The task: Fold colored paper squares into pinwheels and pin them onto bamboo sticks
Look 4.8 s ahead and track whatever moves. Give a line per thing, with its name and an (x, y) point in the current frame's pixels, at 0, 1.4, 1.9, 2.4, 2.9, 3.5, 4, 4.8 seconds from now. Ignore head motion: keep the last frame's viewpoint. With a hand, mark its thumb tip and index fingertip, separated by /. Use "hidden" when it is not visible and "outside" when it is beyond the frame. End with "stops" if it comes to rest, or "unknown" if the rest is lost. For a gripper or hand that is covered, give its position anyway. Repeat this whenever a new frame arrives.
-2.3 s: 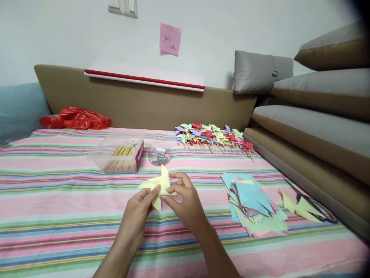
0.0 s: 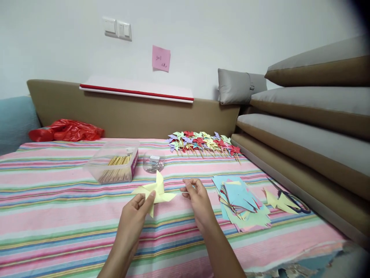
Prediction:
yellow paper pinwheel: (156, 192) (104, 183) (95, 183) (90, 183) (92, 182) (97, 181) (102, 181) (105, 180)
left hand: (158, 192)/(155, 200) (105, 182)/(107, 182) (96, 181)/(97, 180) (89, 183)/(90, 180) (92, 182)/(93, 181) (99, 179)/(101, 182) (101, 180)/(103, 181) (105, 177)/(107, 179)
right hand: (186, 178)/(186, 183) (151, 167)/(152, 165) (151, 167)/(153, 164) (150, 168)/(152, 164) (151, 168)/(153, 165) stops

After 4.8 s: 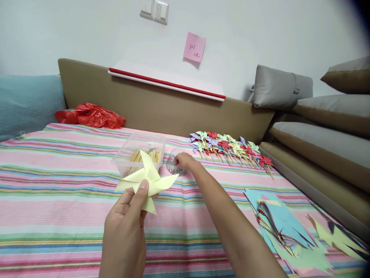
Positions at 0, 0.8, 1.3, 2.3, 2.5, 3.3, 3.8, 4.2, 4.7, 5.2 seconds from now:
yellow paper pinwheel: (147, 181) (145, 181) (157, 181) (196, 198) (194, 201) (208, 209) (207, 207) (210, 209) (214, 210) (215, 213)
small metal pin: hidden (176, 156) (206, 171) (233, 211) (232, 213) (232, 214) (236, 217) (236, 211) (220, 220) (220, 222)
left hand: (149, 179)/(148, 180) (145, 179)/(147, 179) (157, 180)/(158, 175) (201, 200)/(193, 200) (200, 203)/(192, 205) (210, 211)/(203, 224) (211, 211)/(204, 221) (212, 212)/(203, 231) (216, 215)/(208, 230) (218, 215)/(211, 227)
right hand: (175, 168)/(176, 165) (172, 159)/(173, 157) (205, 172)/(206, 170) (240, 217)/(233, 212) (236, 215)/(232, 216) (237, 216)/(232, 217) (241, 218)/(240, 225) (239, 212)/(236, 213) (222, 220)/(221, 223) (223, 223)/(220, 224)

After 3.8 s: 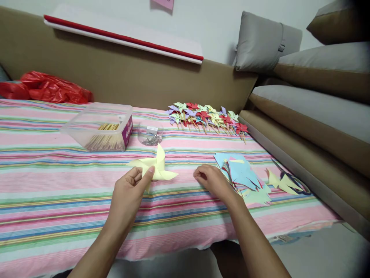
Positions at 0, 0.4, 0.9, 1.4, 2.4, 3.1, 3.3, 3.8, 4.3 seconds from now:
yellow paper pinwheel: (154, 167) (158, 169) (163, 169) (163, 171) (164, 172) (167, 169) (168, 169) (170, 168) (171, 169)
small metal pin: (195, 176) (188, 169) (168, 177) (166, 178) (165, 178) (168, 176) (168, 175) (169, 176) hidden
left hand: (156, 169)/(152, 179) (158, 171)/(149, 187) (163, 172)/(156, 186) (164, 173)/(159, 183) (165, 174)/(157, 187) (168, 175)/(164, 184) (170, 174)/(168, 180) (168, 177)/(168, 172) (168, 179)/(169, 174)
right hand: (199, 176)/(197, 181) (190, 169)/(188, 171) (170, 177)/(168, 179) (170, 178)/(166, 180) (170, 178)/(168, 180) (170, 177)/(171, 179) (171, 175)/(173, 177) (171, 175)/(175, 160) (170, 176)/(172, 176)

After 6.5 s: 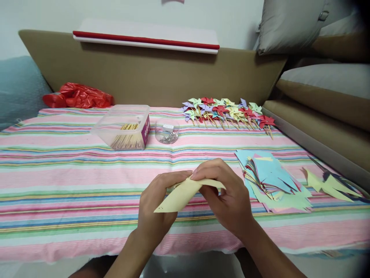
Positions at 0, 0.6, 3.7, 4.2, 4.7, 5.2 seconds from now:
yellow paper pinwheel: (186, 192) (185, 182) (210, 178) (202, 165) (203, 161) (199, 171)
bamboo stick: hidden hidden (170, 263) (170, 229) (171, 200) (171, 173)
left hand: (183, 187)/(186, 178) (175, 184)/(185, 178) (152, 242)/(153, 231) unknown
right hand: (199, 181)/(192, 181) (192, 177)/(188, 178) (214, 179)/(214, 187) (209, 171)/(205, 174) (205, 163)/(202, 168) (202, 173)/(194, 165)

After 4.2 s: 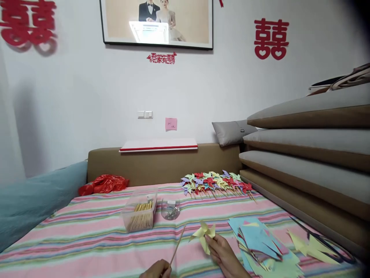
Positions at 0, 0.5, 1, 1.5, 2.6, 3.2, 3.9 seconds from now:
yellow paper pinwheel: (203, 234) (205, 232) (202, 239) (193, 247) (193, 256) (192, 256) (190, 260)
bamboo stick: outside outside (182, 247) (190, 247) hidden hidden hidden
right hand: (208, 238)/(209, 244) (206, 233)/(206, 240) (203, 239)/(198, 235) (199, 246)/(195, 245) (200, 250)/(196, 249) (200, 250)/(195, 249) (198, 252)/(194, 251)

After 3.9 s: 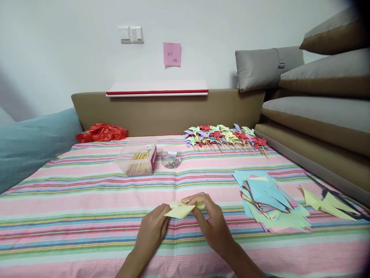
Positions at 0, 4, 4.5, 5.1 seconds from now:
yellow paper pinwheel: (183, 209) (194, 131) stops
bamboo stick: hidden (204, 149) (198, 142) hidden

